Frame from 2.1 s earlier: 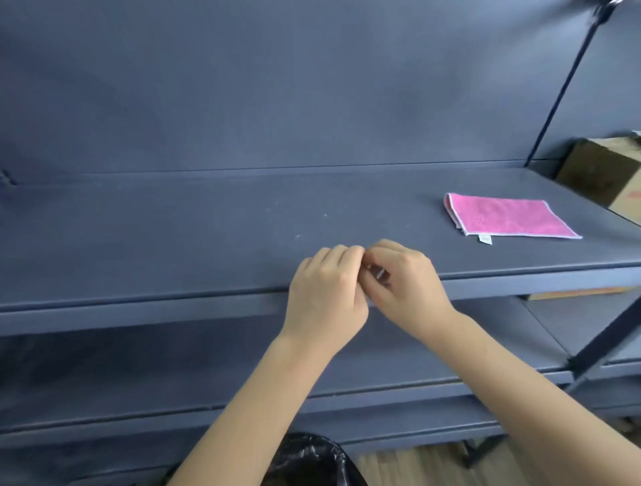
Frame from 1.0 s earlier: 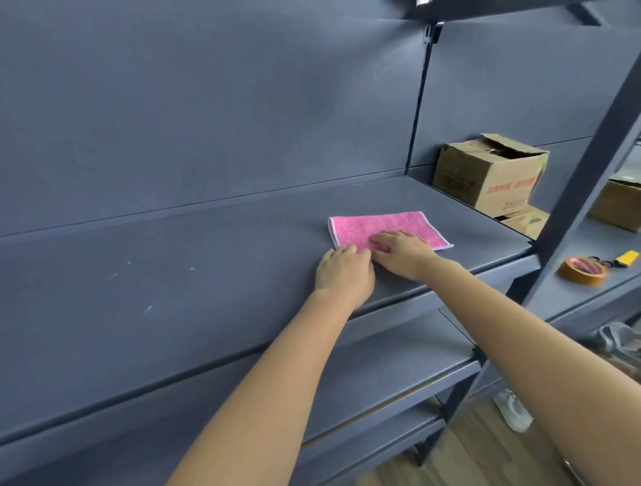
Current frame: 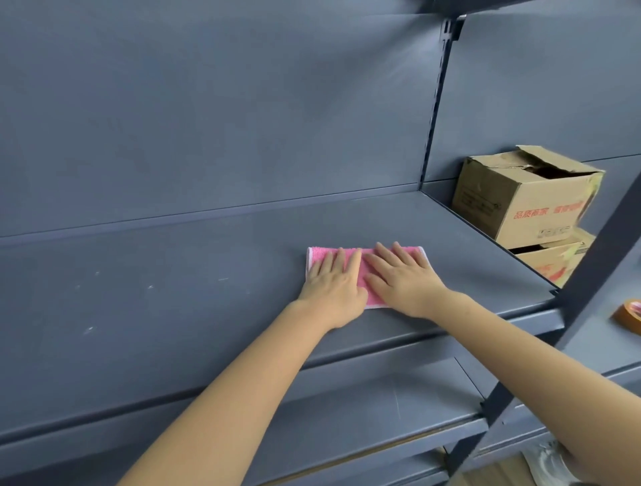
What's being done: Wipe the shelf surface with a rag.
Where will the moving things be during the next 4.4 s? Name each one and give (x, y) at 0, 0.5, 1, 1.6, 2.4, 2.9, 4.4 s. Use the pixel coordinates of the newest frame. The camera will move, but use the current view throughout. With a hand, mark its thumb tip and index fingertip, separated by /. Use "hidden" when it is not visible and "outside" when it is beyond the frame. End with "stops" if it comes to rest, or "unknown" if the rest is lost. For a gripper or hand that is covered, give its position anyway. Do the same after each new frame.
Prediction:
pink rag with white trim: (369, 277) (430, 305) (433, 291) (402, 232) (382, 213) (378, 208) (301, 281)
left hand: (355, 282)/(355, 249) (431, 295)/(413, 271) (434, 287)/(412, 255) (401, 228)/(386, 215) (380, 208)/(368, 201) (376, 204)/(366, 199) (293, 278)/(280, 254)
right hand: (358, 273)/(360, 256) (433, 300)/(439, 305) (438, 304)/(420, 278) (403, 223)/(403, 213) (385, 204)/(382, 198) (381, 200)/(379, 194) (302, 272)/(303, 254)

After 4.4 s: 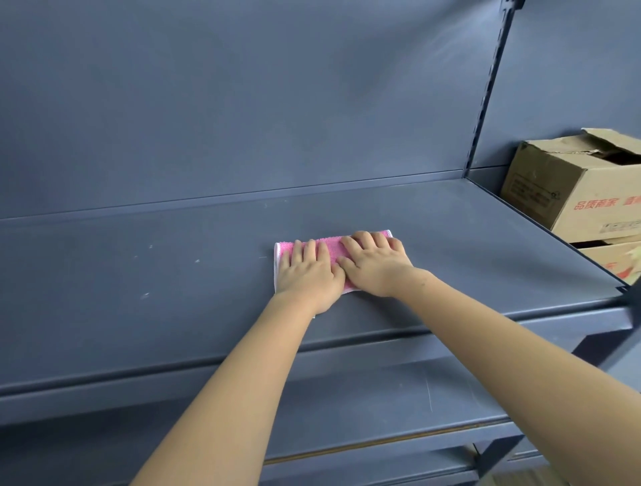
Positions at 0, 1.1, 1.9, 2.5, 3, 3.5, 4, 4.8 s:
pink rag with white trim: (339, 264) (343, 304) (333, 265) (322, 215) (313, 206) (308, 222) (266, 273) (246, 277)
left hand: (330, 260)/(318, 235) (337, 296)/(323, 261) (307, 262)/(308, 243) (294, 219)/(289, 204) (287, 212)/(281, 197) (279, 231)/(273, 212) (233, 283)/(236, 248) (213, 286)/(212, 250)
right hand: (340, 254)/(341, 237) (350, 303)/(362, 304) (316, 261)/(324, 237) (303, 214)/(314, 196) (297, 205)/(307, 192) (291, 223)/(301, 204) (224, 275)/(270, 243) (198, 274)/(247, 249)

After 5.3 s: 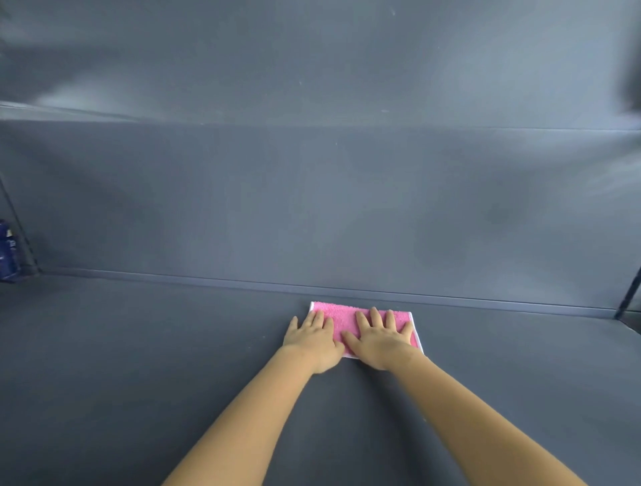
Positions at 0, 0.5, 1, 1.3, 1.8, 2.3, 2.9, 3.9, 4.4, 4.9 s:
pink rag with white trim: (363, 332) (356, 315) (332, 386) (284, 459) (265, 482) (270, 463) (276, 340) (255, 334) (200, 371) (119, 424)
left hand: (335, 335)/(328, 310) (330, 318)/(323, 297) (293, 397)/(288, 354) outside/(247, 404) outside/(216, 425) (212, 484)/(214, 416) (245, 346)/(253, 318) (225, 339)/(234, 313) unknown
right hand: (344, 330)/(358, 307) (340, 314)/(352, 295) (300, 385)/(327, 346) (238, 464)/(296, 393) (236, 475)/(276, 410) (236, 465)/(268, 404) (256, 339)/(278, 315) (236, 333)/(261, 310) unknown

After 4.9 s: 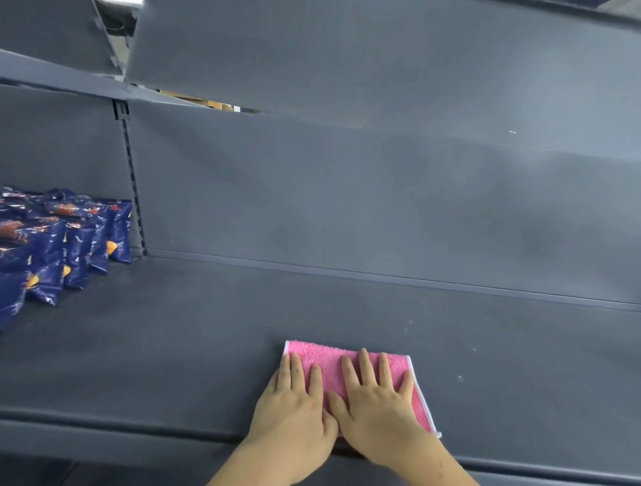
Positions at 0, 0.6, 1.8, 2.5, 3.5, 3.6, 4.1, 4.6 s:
pink rag with white trim: (353, 389) (349, 397) (315, 294) (307, 295) (214, 387) (215, 386) (224, 315) (237, 279)
left hand: (327, 394)/(313, 348) (317, 402)/(308, 364) (296, 291)/(294, 274) (285, 293)/(284, 278) (174, 381)/(181, 340) (175, 380)/(182, 340) (195, 312)/(200, 290) (214, 277)/(217, 267)
right hand: (333, 385)/(344, 351) (329, 396)/(342, 357) (306, 294)/(313, 281) (295, 295)/(305, 282) (186, 385)/(213, 348) (187, 382)/(212, 348) (206, 313)/(224, 296) (223, 278)/(237, 268)

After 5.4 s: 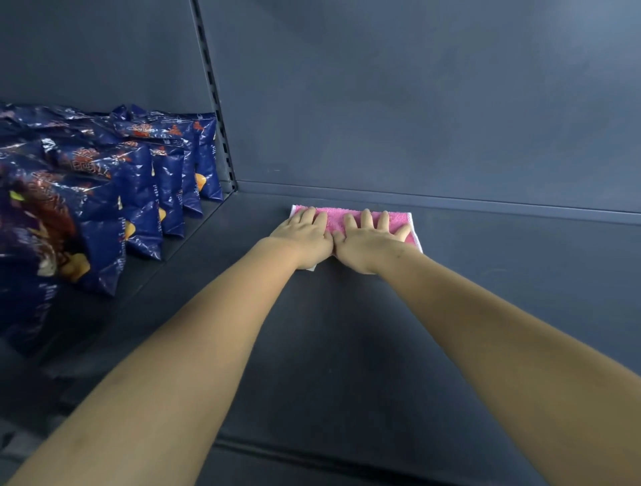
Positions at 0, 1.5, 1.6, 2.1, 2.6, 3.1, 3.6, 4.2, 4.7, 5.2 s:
pink rag with white trim: (353, 231) (256, 265) (260, 251) (271, 217) (274, 211) (288, 250) (382, 454) outside outside outside
left hand: (324, 229)/(320, 208) (223, 262)/(222, 234) (231, 249)/(227, 223) (246, 218)/(244, 199) (253, 213)/(246, 192) (272, 254)/(257, 239) (363, 459)/(306, 416) outside outside outside
right hand: (339, 229)/(350, 211) (232, 263)/(253, 236) (238, 249)/(257, 225) (254, 220)/(270, 199) (261, 215)/(273, 196) (270, 258)/(283, 235) (368, 466)/(363, 398) outside outside outside

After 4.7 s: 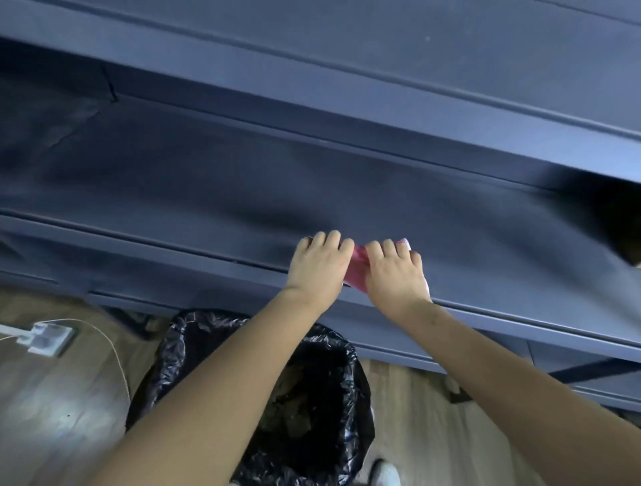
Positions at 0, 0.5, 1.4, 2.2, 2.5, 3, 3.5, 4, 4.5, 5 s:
pink rag with white trim: (365, 268) (463, 287) (565, 305) (571, 292) (568, 269) (555, 241) (547, 229) (543, 220) (528, 245) (501, 283)
left hand: (324, 285)/(339, 262) (434, 288)/(443, 271) (557, 303)/(557, 277) (564, 294)/(561, 265) (564, 272)/(559, 246) (553, 242)/(546, 220) (547, 231)/(537, 211) (543, 223)/(535, 204) (523, 247)/(517, 223) (495, 293)/(464, 272)
right hand: (375, 266)/(369, 245) (475, 288)/(467, 273) (572, 303)/(563, 282) (563, 289)/(565, 266) (564, 267)/(564, 245) (551, 238)/(549, 219) (545, 226)/(544, 208) (540, 218)/(540, 201) (525, 242)/(525, 223) (513, 281)/(493, 254)

